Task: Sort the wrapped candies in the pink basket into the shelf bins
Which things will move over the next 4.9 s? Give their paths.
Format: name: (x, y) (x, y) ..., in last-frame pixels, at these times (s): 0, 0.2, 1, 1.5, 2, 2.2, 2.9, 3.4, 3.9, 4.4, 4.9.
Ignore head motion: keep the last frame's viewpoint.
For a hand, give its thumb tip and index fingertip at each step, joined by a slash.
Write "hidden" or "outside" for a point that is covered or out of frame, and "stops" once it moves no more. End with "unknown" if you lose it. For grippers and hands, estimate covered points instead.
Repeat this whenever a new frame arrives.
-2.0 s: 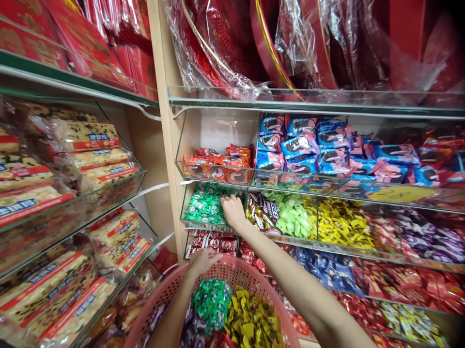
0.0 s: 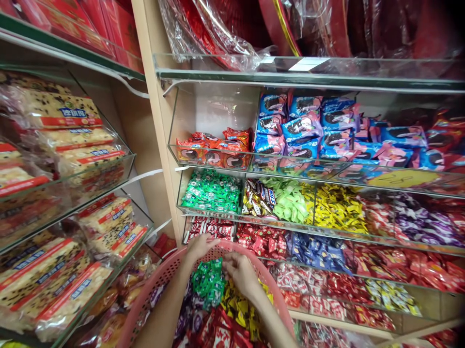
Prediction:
pink plastic basket of candies: (208, 304) (208, 302) (210, 295) (210, 296) (207, 297) (208, 298) (208, 300) (210, 296) (211, 290) (210, 291) (208, 295)
green wrapped candy: hidden hidden hidden (214, 194) (218, 216) (214, 221) hidden hidden hidden hidden hidden
green wrapped candy: hidden hidden hidden hidden hidden hidden hidden hidden hidden (215, 194) (225, 237)
right hand: (224, 263)/(221, 266) (222, 261)/(220, 254) (224, 192)/(221, 193) (219, 195)/(213, 195) (221, 220)/(218, 212) (219, 226)/(215, 215) (221, 264)/(212, 255) (214, 194)/(209, 194) (218, 188)/(211, 187) (214, 196)/(211, 192) (233, 237)/(228, 234)

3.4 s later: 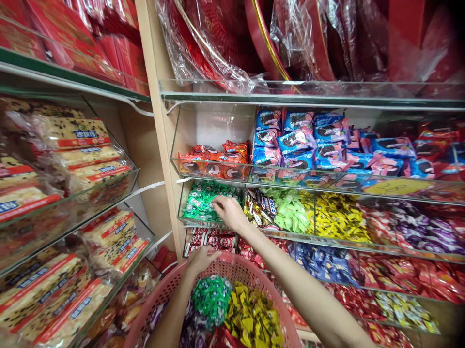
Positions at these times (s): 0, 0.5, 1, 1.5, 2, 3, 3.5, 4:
green wrapped candy: hidden hidden (217, 205) (227, 249) (224, 272) hidden hidden hidden
green wrapped candy: hidden hidden hidden hidden hidden hidden (219, 193) (227, 247)
right hand: (215, 205)/(211, 205) (220, 199)/(212, 197) (216, 207)/(213, 203) (235, 249)/(230, 245) (228, 266)/(226, 270) (223, 202)/(222, 202) (225, 201)/(221, 197) (231, 248)/(228, 230)

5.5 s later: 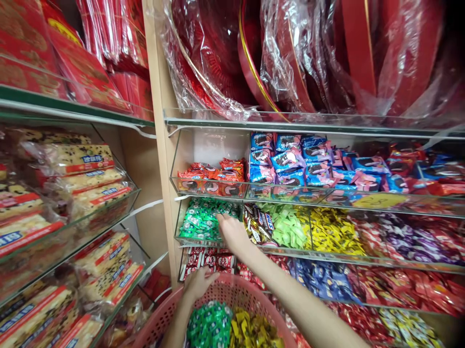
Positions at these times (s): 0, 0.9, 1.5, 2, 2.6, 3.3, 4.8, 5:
pink plastic basket of candies: (211, 329) (210, 336) (209, 342) (210, 341) (211, 328) (211, 337) (210, 345) (212, 342)
green wrapped candy: hidden (218, 221) (222, 270) (222, 303) hidden hidden hidden hidden
right hand: (222, 227)/(218, 225) (217, 223)/(215, 222) (228, 276)/(227, 263) (227, 310)/(223, 290) (213, 220)/(206, 207) (211, 225)/(208, 209) (216, 290)/(211, 273) (215, 229)/(211, 227)

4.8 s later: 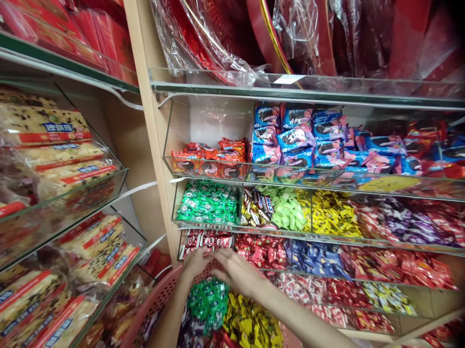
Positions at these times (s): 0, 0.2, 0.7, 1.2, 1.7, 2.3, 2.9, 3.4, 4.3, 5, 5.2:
green wrapped candy: hidden hidden hidden (217, 217) (231, 274) hidden hidden hidden hidden hidden hidden
right hand: (214, 270)/(208, 254) (212, 212)/(209, 210) (222, 197)/(217, 197) (222, 220)/(218, 217) (237, 273)/(235, 273) (238, 288)/(236, 273) (224, 200)/(222, 203) (224, 196)/(222, 201) (232, 222)/(227, 217) (222, 266)/(217, 263) (218, 225)/(216, 225)

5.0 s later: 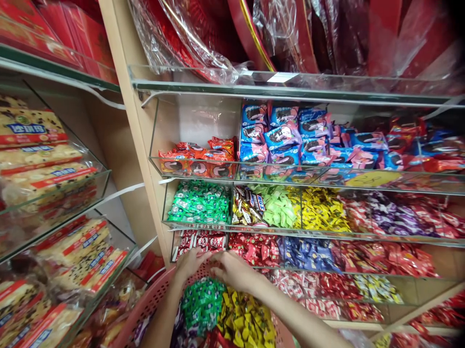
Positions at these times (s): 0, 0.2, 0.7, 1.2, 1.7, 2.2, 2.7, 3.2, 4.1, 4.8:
green wrapped candy: hidden hidden hidden (212, 217) (227, 237) (230, 251) (224, 262) (219, 271) hidden hidden
right hand: (214, 267)/(209, 263) (208, 225)/(207, 226) (216, 207)/(216, 208) (214, 215)/(208, 214) (228, 242)/(225, 220) (231, 257)/(228, 245) (229, 267)/(222, 253) (223, 277)/(218, 263) (224, 237)/(216, 229) (203, 221)/(212, 213)

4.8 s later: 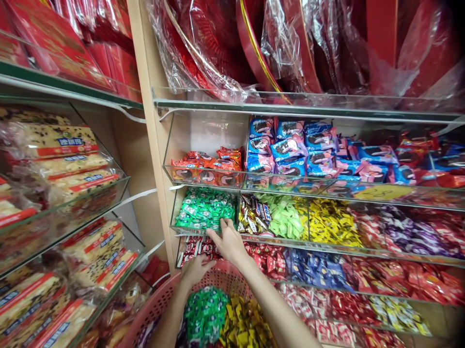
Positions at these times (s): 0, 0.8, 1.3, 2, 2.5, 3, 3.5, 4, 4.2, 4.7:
pink plastic basket of candies: (206, 321) (206, 327) (204, 334) (204, 326) (205, 327) (204, 329) (202, 333) (200, 338) (200, 341) (203, 334)
green wrapped candy: hidden (230, 233) (224, 253) hidden hidden hidden hidden hidden hidden hidden
green wrapped candy: hidden hidden hidden hidden hidden hidden (229, 244) (223, 262) (217, 280) hidden
right hand: (210, 229)/(219, 221) (229, 229)/(228, 232) (231, 254)/(230, 251) (222, 267)/(218, 266) (224, 211)/(221, 210) (220, 214)/(217, 211) (231, 245)/(233, 245) (229, 260)/(228, 265) (220, 273)/(221, 283) (220, 277)/(220, 269)

